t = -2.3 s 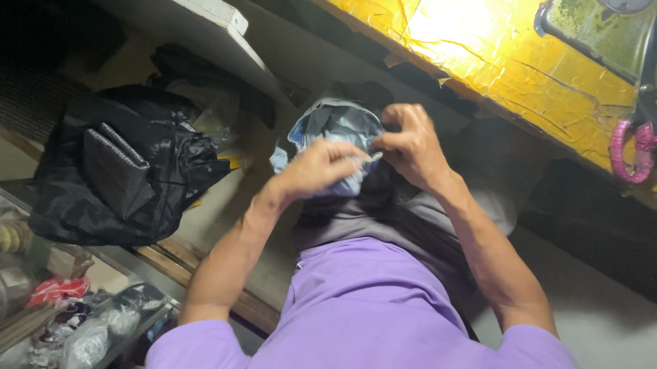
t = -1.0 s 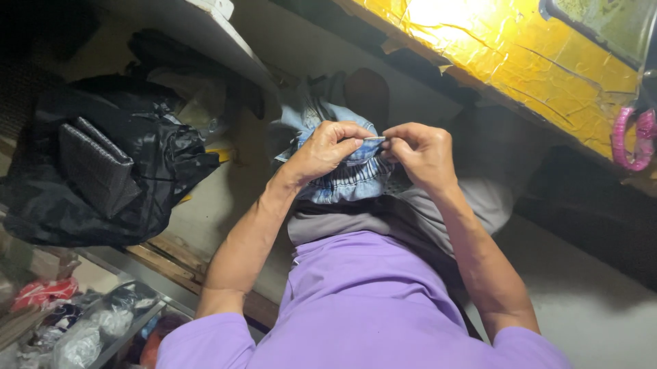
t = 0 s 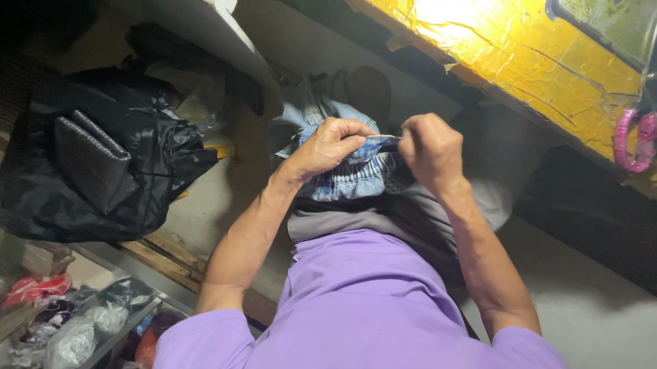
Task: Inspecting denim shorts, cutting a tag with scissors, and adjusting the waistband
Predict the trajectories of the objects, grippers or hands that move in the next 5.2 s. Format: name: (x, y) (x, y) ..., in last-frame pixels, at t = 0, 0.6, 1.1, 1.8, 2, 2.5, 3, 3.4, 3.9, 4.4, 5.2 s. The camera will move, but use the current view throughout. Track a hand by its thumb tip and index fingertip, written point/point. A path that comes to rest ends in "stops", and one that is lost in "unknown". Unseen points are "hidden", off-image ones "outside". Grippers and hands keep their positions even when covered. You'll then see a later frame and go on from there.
light blue denim shorts: (346, 167) (345, 170) (346, 170) (344, 169) (345, 165) (345, 165) (367, 152) (353, 150) (368, 152) (350, 125) (349, 129)
left hand: (367, 144)/(378, 140) (370, 140)/(381, 136) (371, 139)/(380, 138) (369, 137)/(377, 137) (365, 129)/(372, 131) (373, 123)/(374, 125) (334, 115)/(336, 117) (380, 147)/(383, 136) (379, 139)/(380, 130) (401, 160)/(394, 150) (403, 161)/(413, 157)
right hand: (404, 130)/(402, 133) (379, 140)/(380, 137) (384, 137)/(385, 142) (389, 132)/(392, 128) (389, 148)/(392, 144) (386, 154)/(385, 136) (442, 156)/(430, 152) (401, 149)/(403, 120) (459, 121)/(458, 129) (406, 146)/(405, 154) (425, 149)/(425, 146)

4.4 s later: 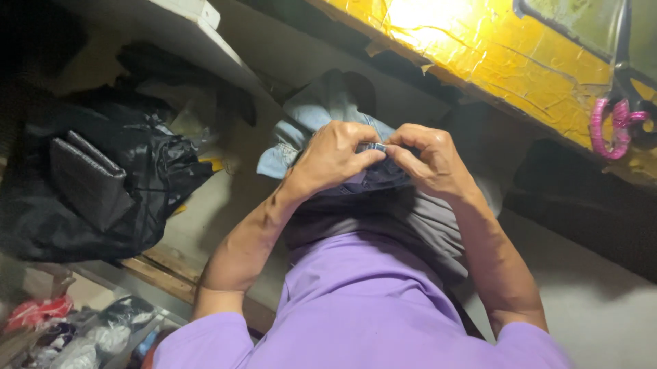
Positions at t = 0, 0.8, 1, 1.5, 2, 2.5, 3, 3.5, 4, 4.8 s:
light blue denim shorts: (334, 128) (333, 131) (329, 130) (340, 136) (342, 140) (350, 150) (357, 153) (349, 152) (354, 145) (270, 129)
left hand: (385, 159)/(378, 149) (387, 160)/(397, 155) (389, 159)/(399, 153) (385, 151)/(396, 147) (392, 148)/(390, 142) (334, 64)/(337, 79) (368, 145)/(357, 133) (357, 121)/(358, 126) (364, 131)/(358, 120) (111, 107)/(118, 86)
right hand: (389, 146)/(389, 153) (407, 146)/(406, 144) (396, 143)/(403, 152) (426, 139)/(426, 141) (407, 149)/(406, 150) (407, 145)/(409, 148) (409, 139)/(407, 139) (405, 146)/(403, 151) (362, 175)/(359, 160) (434, 197)/(446, 215)

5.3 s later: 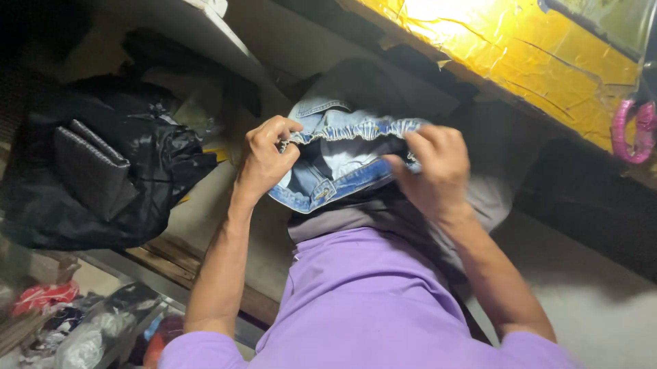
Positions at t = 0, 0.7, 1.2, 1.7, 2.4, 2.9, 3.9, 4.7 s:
light blue denim shorts: (339, 154) (333, 151) (289, 137) (327, 150) (343, 152) (339, 142) stops
left hand: (290, 143)/(287, 144) (324, 101)/(332, 85) (251, 71)/(253, 73) (312, 114)/(322, 96) (373, 160)/(379, 149) (383, 160)/(388, 153) (391, 156)/(393, 149) (390, 157)/(394, 152)
right hand: (393, 152)/(406, 132) (377, 131)/(365, 121) (365, 152)/(361, 155) (378, 164)/(375, 154) (393, 165)/(394, 155) (392, 147)/(390, 151) (398, 155)/(396, 154) (422, 138)/(422, 140)

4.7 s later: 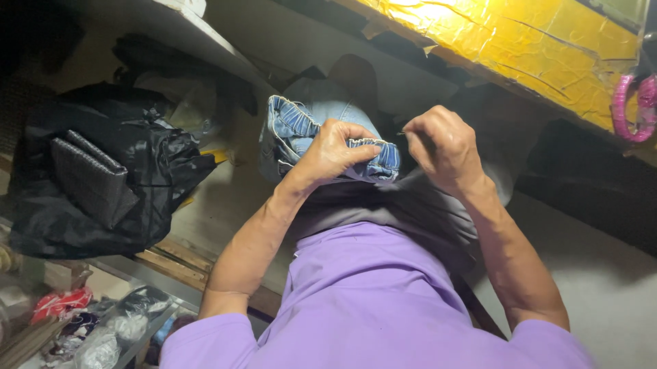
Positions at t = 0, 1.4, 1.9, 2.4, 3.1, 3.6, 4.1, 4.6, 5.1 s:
left hand: (377, 151)/(382, 146) (378, 149)/(385, 142) (371, 158)/(374, 147) (372, 167)/(380, 158) (374, 171)/(385, 162) (379, 167)/(390, 161) (370, 159)/(380, 140) (370, 152)/(373, 161) (394, 145)/(398, 158)
right hand: (409, 130)/(409, 132) (407, 130)/(408, 131) (393, 163)/(395, 157) (390, 156)/(387, 142) (390, 145)/(392, 143) (387, 168)/(383, 150) (402, 156)/(400, 155) (398, 157)/(394, 169) (399, 160)/(405, 159)

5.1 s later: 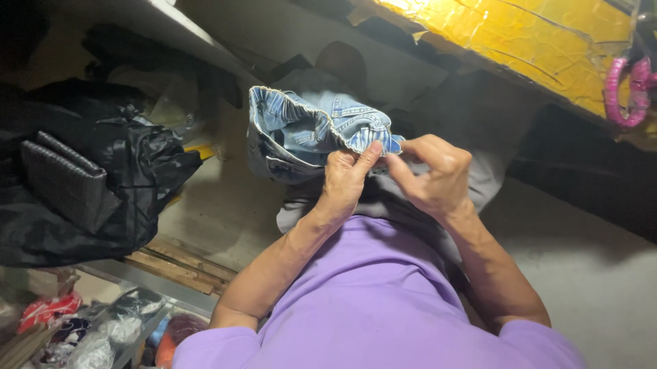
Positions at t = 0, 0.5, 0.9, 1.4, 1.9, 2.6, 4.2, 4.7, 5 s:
pink-handled scissors: (639, 56) (639, 56) (639, 56) (639, 56) (639, 56) (639, 56) (647, 53) outside (544, 81)
left hand: (385, 138)/(390, 151) (388, 140)/(392, 155) (390, 138)/(396, 157) (392, 138)/(397, 160) (390, 137)/(395, 157) (381, 142)/(387, 154) (374, 144)/(370, 115) (378, 146)/(374, 121) (381, 146)/(376, 120)
right hand: (392, 153)/(397, 152) (411, 147)/(407, 146) (408, 148)/(412, 152) (408, 150)/(407, 150) (421, 150)/(420, 154) (386, 152)/(384, 155) (632, 75)/outside (631, 7)/outside outside

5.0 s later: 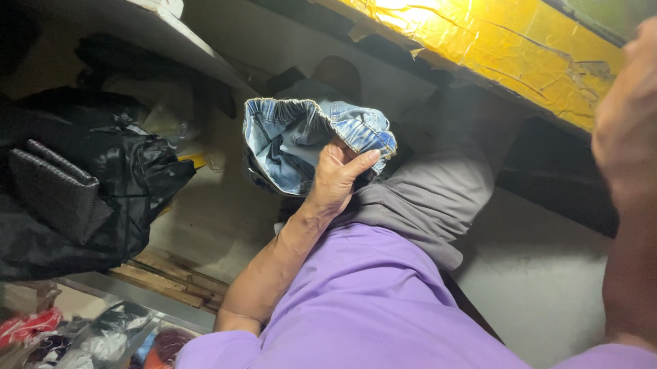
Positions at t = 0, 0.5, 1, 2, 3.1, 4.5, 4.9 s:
pink-handled scissors: (533, 89) (422, 189) (427, 193) (435, 172) (428, 199) (434, 202) (439, 199)
left hand: (379, 153)/(373, 128) (384, 151)/(377, 132) (388, 152)/(380, 142) (383, 144)/(374, 134) (388, 155)/(377, 139) (389, 161)/(379, 146) (387, 148)/(377, 133)
right hand: (638, 60)/(633, 73) (409, 180)/(412, 188) (405, 168)/(403, 181) (392, 164)/(397, 163) (397, 174)/(402, 183) (394, 169)/(398, 179) (420, 149)/(408, 162)

